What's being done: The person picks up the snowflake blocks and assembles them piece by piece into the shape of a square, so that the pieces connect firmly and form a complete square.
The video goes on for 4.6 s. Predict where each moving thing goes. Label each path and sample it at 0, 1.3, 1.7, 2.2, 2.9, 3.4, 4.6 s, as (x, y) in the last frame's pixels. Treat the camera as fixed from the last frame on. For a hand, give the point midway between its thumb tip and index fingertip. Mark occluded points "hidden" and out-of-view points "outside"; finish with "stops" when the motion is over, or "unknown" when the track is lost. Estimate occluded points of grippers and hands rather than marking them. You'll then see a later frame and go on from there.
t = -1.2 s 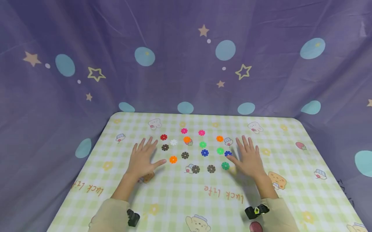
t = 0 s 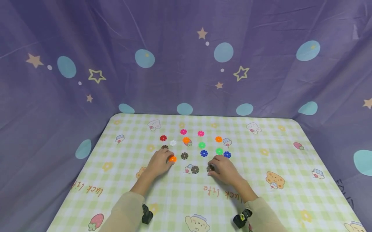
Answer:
orange snowflake block: (173, 159) (178, 162) (187, 166) (191, 166) (192, 164) (193, 164) (184, 161)
brown snowflake block: (210, 169) (205, 166) (200, 165) (198, 164) (198, 163) (198, 163) (191, 159)
left hand: (170, 159) (175, 162) (183, 164) (187, 163) (187, 162) (188, 162) (180, 160)
right hand: (204, 169) (201, 166) (198, 164) (196, 163) (197, 162) (195, 163) (220, 162)

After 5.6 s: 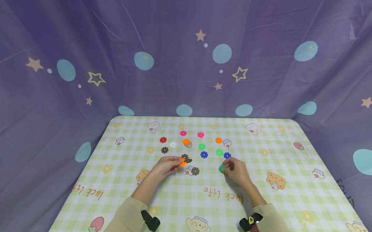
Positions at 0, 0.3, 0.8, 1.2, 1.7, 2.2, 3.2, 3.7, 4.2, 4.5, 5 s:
orange snowflake block: (183, 162) (182, 163) (184, 164) (186, 165) (188, 165) (189, 165) (191, 165) (191, 166) (191, 164) stops
brown snowflake block: (188, 160) (189, 161) (190, 162) (192, 163) (194, 164) (195, 164) (196, 164) (197, 166) (197, 165) stops
teal green snowflake block: (223, 168) (217, 169) (210, 169) (206, 168) (202, 164) (202, 164) (202, 165) (202, 167) (202, 165) stops
left hand: (178, 161) (178, 162) (180, 163) (182, 163) (184, 163) (184, 163) stops
right hand: (218, 167) (214, 167) (207, 167) (203, 166) (201, 163) (200, 162) (200, 162) (200, 164) (200, 162) stops

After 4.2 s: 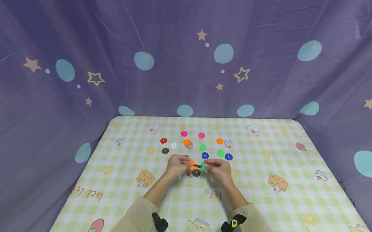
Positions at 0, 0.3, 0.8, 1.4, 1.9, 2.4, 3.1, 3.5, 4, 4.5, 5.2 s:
orange snowflake block: (192, 165) (193, 164) (192, 164) (185, 160) (181, 160) (183, 163) (184, 165) (185, 166) (185, 166) (186, 165) (184, 161)
brown snowflake block: (198, 166) (199, 165) (198, 164) (191, 159) (187, 159) (189, 162) (190, 164) (190, 164) (191, 164) (192, 164) (190, 160)
teal green snowflake block: (203, 167) (204, 165) (202, 165) (196, 160) (193, 158) (194, 162) (196, 163) (196, 163) (196, 163) (198, 163) (196, 160)
blue snowflake block: (205, 155) (205, 155) (205, 155) (205, 156) (207, 165) (208, 169) (207, 169) (206, 164) (205, 163) (205, 162) (203, 160)
left hand: (188, 163) (187, 162) (187, 162) (180, 159) (178, 159) (179, 161) (180, 163) (180, 163) (180, 163) (182, 163) (180, 159)

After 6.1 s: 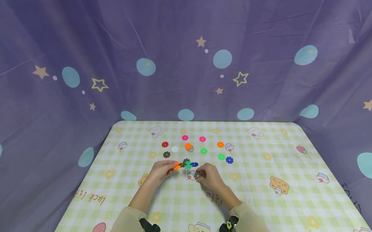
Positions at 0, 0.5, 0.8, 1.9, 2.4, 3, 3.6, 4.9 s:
orange snowflake block: (177, 167) (177, 168) (177, 168) (182, 169) (180, 161) (188, 140) (186, 139) (188, 145)
brown snowflake block: (182, 165) (182, 166) (182, 167) (187, 168) (186, 163) (191, 146) (189, 146) (189, 148)
teal green snowflake block: (188, 165) (188, 165) (188, 166) (193, 167) (191, 164) (194, 151) (190, 151) (189, 153)
blue snowflake block: (195, 164) (195, 165) (195, 166) (199, 167) (198, 166) (196, 156) (192, 157) (190, 159)
brown snowflake block: (197, 175) (205, 174) (206, 169) (206, 167) (203, 169) (198, 162) (194, 163) (191, 164)
light green snowflake block: (221, 157) (221, 157) (221, 157) (221, 157) (221, 157) (221, 157) (221, 157) (212, 162)
left hand: (173, 164) (173, 164) (174, 165) (177, 167) (176, 156) (188, 161) (188, 163) (185, 164)
right hand: (192, 177) (202, 173) (202, 169) (202, 165) (200, 166) (197, 162) (195, 163) (210, 160)

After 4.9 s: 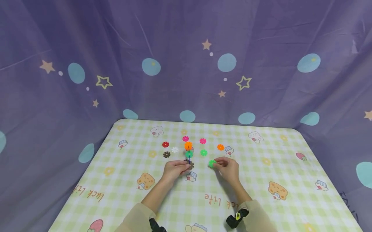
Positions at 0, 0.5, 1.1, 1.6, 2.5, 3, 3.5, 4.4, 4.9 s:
orange snowflake block: (188, 146) (191, 147) (191, 146) (191, 147) (191, 142) (189, 144) (184, 143) stops
brown snowflake block: (189, 150) (191, 151) (191, 149) (192, 151) (191, 148) (189, 148) (184, 148) stops
teal green snowflake block: (189, 154) (191, 156) (192, 153) (191, 156) (191, 153) (189, 153) (183, 153) stops
blue snowflake block: (189, 160) (191, 161) (192, 159) (192, 162) (192, 159) (188, 159) (182, 159) stops
brown snowflake block: (191, 165) (193, 167) (194, 164) (193, 167) (193, 165) (188, 165) (182, 164) stops
light green snowflake block: (212, 164) (201, 167) (199, 165) (197, 168) (196, 165) (194, 166) (188, 165) stops
blue snowflake block: (229, 163) (229, 163) (229, 163) (229, 163) (229, 163) (229, 163) (230, 163) (224, 165) (214, 170)
left hand: (184, 165) (186, 165) (188, 163) (186, 167) (187, 164) (183, 165) (177, 164) stops
right hand: (210, 163) (199, 166) (197, 164) (195, 169) (194, 165) (197, 164) (220, 160) (220, 164) (211, 167)

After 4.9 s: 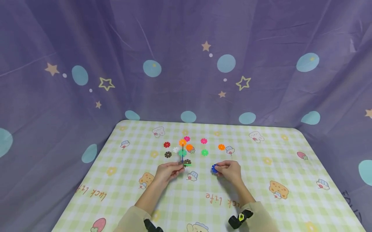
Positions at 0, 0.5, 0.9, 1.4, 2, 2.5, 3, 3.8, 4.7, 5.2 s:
orange snowflake block: (183, 142) (185, 145) (187, 144) (188, 145) (182, 141) (170, 140) (171, 141) (179, 144) (183, 148) (184, 147)
brown snowflake block: (183, 148) (185, 149) (186, 149) (189, 149) (182, 145) (170, 144) (172, 145) (179, 148) (183, 152) (184, 151)
teal green snowflake block: (183, 153) (185, 154) (186, 154) (188, 154) (182, 150) (170, 149) (172, 150) (179, 153) (183, 155) (184, 154)
blue snowflake block: (183, 159) (185, 159) (187, 159) (189, 159) (182, 156) (171, 154) (172, 155) (179, 158) (183, 161) (184, 159)
brown snowflake block: (183, 164) (186, 165) (187, 165) (189, 165) (183, 161) (172, 159) (173, 160) (180, 163) (183, 166) (184, 164)
light green snowflake block: (188, 165) (191, 166) (192, 166) (194, 166) (188, 161) (177, 159) (178, 161) (185, 164) (188, 166) (189, 164)
blue snowflake block: (214, 169) (207, 167) (200, 166) (199, 167) (194, 161) (183, 159) (183, 160) (191, 164) (194, 166) (195, 166)
brown snowflake block: (187, 162) (187, 162) (187, 162) (187, 162) (187, 162) (189, 163) (206, 172) (209, 174) (201, 167) (201, 166)
left hand: (178, 165) (180, 166) (182, 165) (185, 166) (178, 161) (167, 160) (168, 160) (175, 163) (178, 166) (179, 165)
right hand: (212, 167) (204, 165) (198, 165) (196, 166) (193, 159) (184, 170) (201, 178) (204, 173) (198, 167) (197, 165)

